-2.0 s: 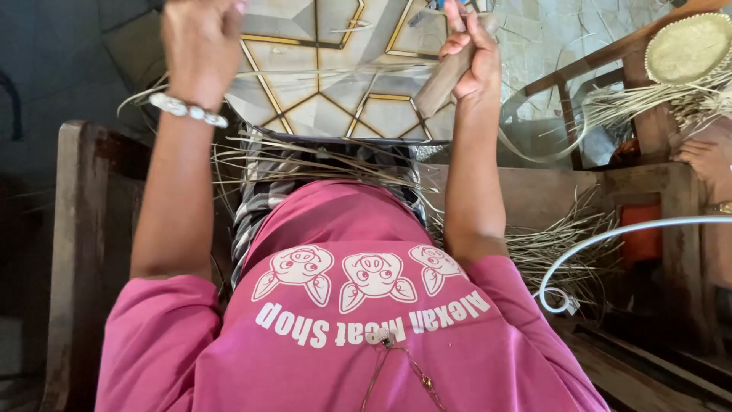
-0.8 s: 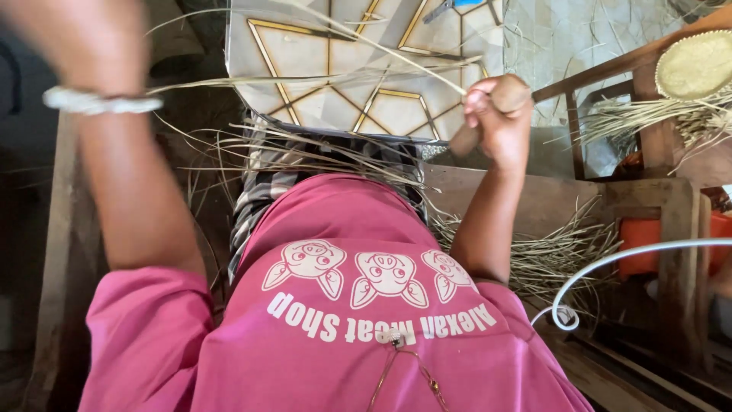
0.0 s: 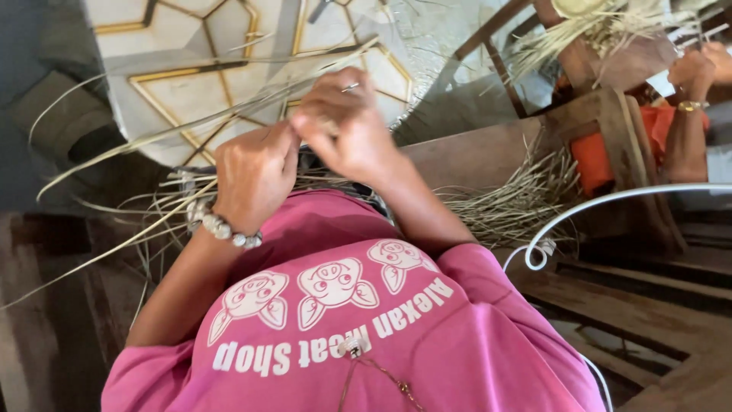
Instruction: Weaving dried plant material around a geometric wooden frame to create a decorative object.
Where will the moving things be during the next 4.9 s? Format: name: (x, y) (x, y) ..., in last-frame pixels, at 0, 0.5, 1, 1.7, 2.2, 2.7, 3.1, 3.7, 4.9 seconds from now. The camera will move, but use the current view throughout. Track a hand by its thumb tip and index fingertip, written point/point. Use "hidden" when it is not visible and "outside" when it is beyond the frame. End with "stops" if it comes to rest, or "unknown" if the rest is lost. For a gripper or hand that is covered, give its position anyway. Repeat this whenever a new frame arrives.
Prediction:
wooden hand tool: (326, 120) (395, 60) (424, 44) (421, 81) (333, 130) (422, 89) (402, 128) (371, 188) (410, 159)
long dried leaf strip: (194, 197) (302, 180) (183, 204) (259, 109) (270, 136) (230, 101) (289, 141) (235, 151) (244, 95)
left hand: (293, 132)/(287, 147) (298, 192)/(300, 189) (261, 163)/(275, 166) (179, 145)/(171, 156) (220, 147)/(223, 178) (39, 125)/(44, 122) (267, 142)/(295, 153) (34, 37)/(65, 39) unknown
right hand: (296, 118)/(300, 123) (379, 37)/(367, 57) (419, 24)/(399, 25) (408, 84)/(412, 84) (312, 130)/(316, 125) (411, 93)/(400, 95) (311, 141)/(313, 143) (359, 206)/(361, 209) (385, 142)/(385, 149)

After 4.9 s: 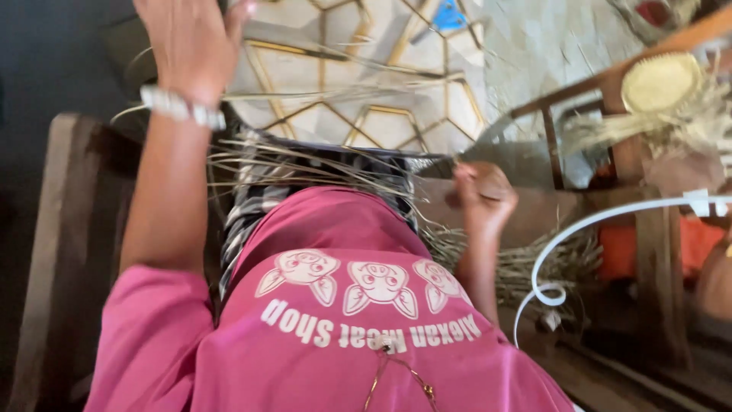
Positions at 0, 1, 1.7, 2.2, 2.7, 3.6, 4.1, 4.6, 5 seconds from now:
wooden hand tool: (478, 191) (418, 192) (454, 210) (462, 194) (424, 163) (431, 161) (429, 161) (432, 163) (456, 157)
long dried leaf strip: (343, 86) (279, 86) (209, 93) (220, 93) (412, 128) (451, 115) (445, 122) (447, 121) (451, 141)
right hand: (459, 169)/(457, 175) (404, 184)/(407, 186) (446, 199)/(446, 220) (449, 186)/(449, 183) (399, 143)/(400, 137) (418, 131)/(420, 127) (415, 138)/(416, 135) (429, 136)/(426, 135) (461, 127)/(461, 127)

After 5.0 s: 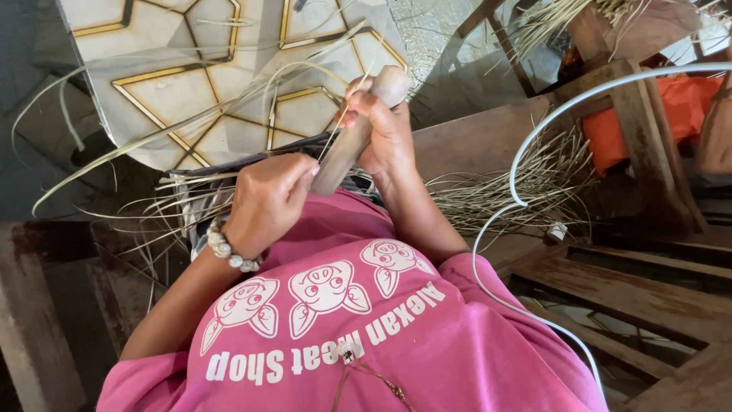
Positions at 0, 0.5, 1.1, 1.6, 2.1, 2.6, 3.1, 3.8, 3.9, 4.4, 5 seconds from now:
wooden hand tool: (359, 130) (364, 129) (363, 126) (341, 141) (340, 141) (346, 138) (342, 142) (342, 139) (342, 139) (338, 153) (341, 150)
long dried leaf strip: (343, 117) (350, 88) (333, 98) (304, 99) (297, 110) (309, 113) (312, 116) (309, 117) (308, 117) (319, 120) (318, 122)
left hand: (311, 165)/(316, 174) (331, 115)/(333, 118) (317, 127)/(321, 138) (301, 110)/(305, 107) (300, 140)/(300, 131) (300, 144)/(296, 140) (302, 147)/(301, 146) (301, 144)/(300, 144) (300, 145)/(298, 147) (297, 151)/(297, 155) (307, 155)/(306, 152)
right hand: (350, 97)/(351, 96) (340, 104)/(347, 115) (330, 117)/(335, 121) (305, 144)/(314, 145) (304, 149)/(313, 149) (310, 138)/(313, 136) (312, 139)/(316, 143) (312, 138)/(315, 144) (312, 140)/(315, 147) (310, 158)/(318, 161) (312, 150)/(318, 152)

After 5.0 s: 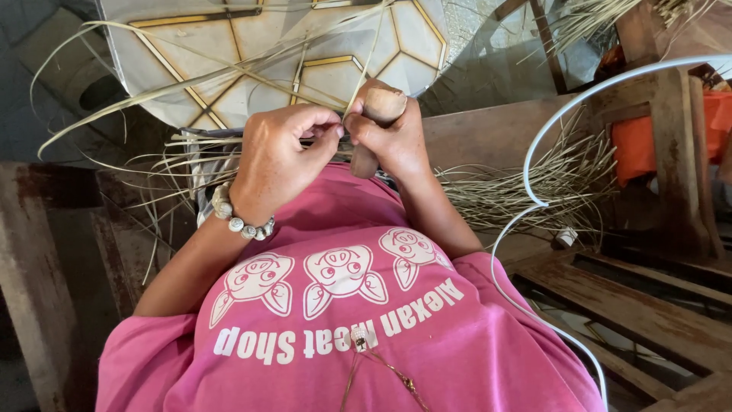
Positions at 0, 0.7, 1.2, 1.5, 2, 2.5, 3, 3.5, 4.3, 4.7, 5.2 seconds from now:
long dried leaf strip: (356, 92) (351, 99) (349, 102) (347, 101) (345, 103) (348, 101) (348, 112) (345, 111) (351, 112) (351, 118) (333, 99)
left hand: (340, 127)/(339, 123) (325, 125)/(327, 127) (328, 128)/(329, 131) (328, 134)/(326, 139) (313, 137)/(322, 137) (319, 138)/(323, 139) (325, 145)/(334, 139) (322, 143)/(330, 142) (334, 139)/(333, 129) (339, 141)/(345, 148) (324, 119)/(326, 124)
right hand: (345, 122)/(351, 125) (338, 124)/(345, 127) (336, 127)/(345, 131) (337, 124)/(344, 128) (338, 133)/(344, 135) (341, 127)/(346, 131) (349, 127)/(347, 119) (349, 109)/(354, 111) (350, 107)/(358, 112) (356, 100)/(366, 97) (376, 81)/(345, 97)

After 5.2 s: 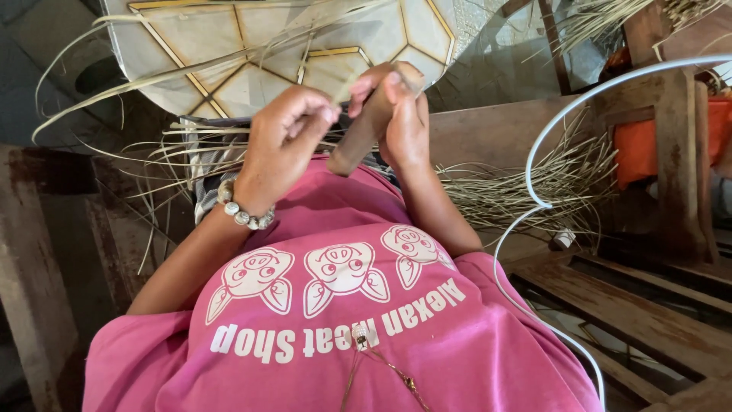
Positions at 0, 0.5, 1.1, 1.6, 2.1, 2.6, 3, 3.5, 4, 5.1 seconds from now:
wooden hand tool: (372, 119) (370, 113) (377, 103) (438, 80) (423, 115) (334, 181) (407, 164) (450, 189) (430, 147) (409, 119)
long dried leaf strip: (343, 92) (342, 73) (345, 123) (268, 130) (41, 111) (175, 112) (74, 143) (130, 169) (188, 162) (246, 162)
left hand: (333, 112)/(335, 117) (320, 116)/(323, 122) (344, 143)/(338, 154) (209, 169)/(222, 158) outside (170, 87)/(188, 87) outside outside outside outside/(8, 225)
right hand: (388, 75)/(354, 90) (358, 117)/(339, 89) (359, 87)/(371, 109) (471, 7)/(447, 43) (422, 56)/(406, 91) (310, 210)/(306, 205) (386, 184)/(375, 179) (429, 207)/(426, 213) (412, 161)/(405, 162) (385, 136)/(386, 129)

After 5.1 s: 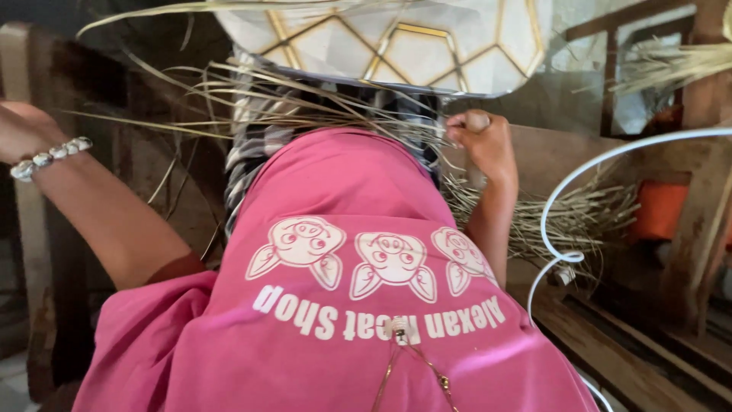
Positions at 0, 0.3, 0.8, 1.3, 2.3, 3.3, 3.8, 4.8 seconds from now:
wooden hand tool: (476, 122) (474, 134) hidden hidden (456, 132) (425, 96) (433, 96) (426, 122)
long dried leaf strip: (297, 120) (315, 115) hidden hidden hidden hidden hidden hidden
bunch of dried leaf strips: (315, 103) (315, 103) (301, 109) (336, 110) (373, 105) (366, 107) (338, 104) (282, 97)
left hand: (11, 117)/(21, 116) (51, 114)/(55, 109) (395, 144)/(411, 116) (365, 105)/(353, 118) (373, 90)/(355, 108) (357, 99)/(345, 117) (331, 108)/(325, 118) (352, 103)/(345, 114)
right hand: (445, 132)/(449, 126) (452, 139)/(451, 134) (437, 138)/(430, 136) (505, 99)/(505, 94) (457, 99)/(431, 97) (397, 119)/(398, 116) (408, 119)/(404, 122) (401, 145)/(410, 140)

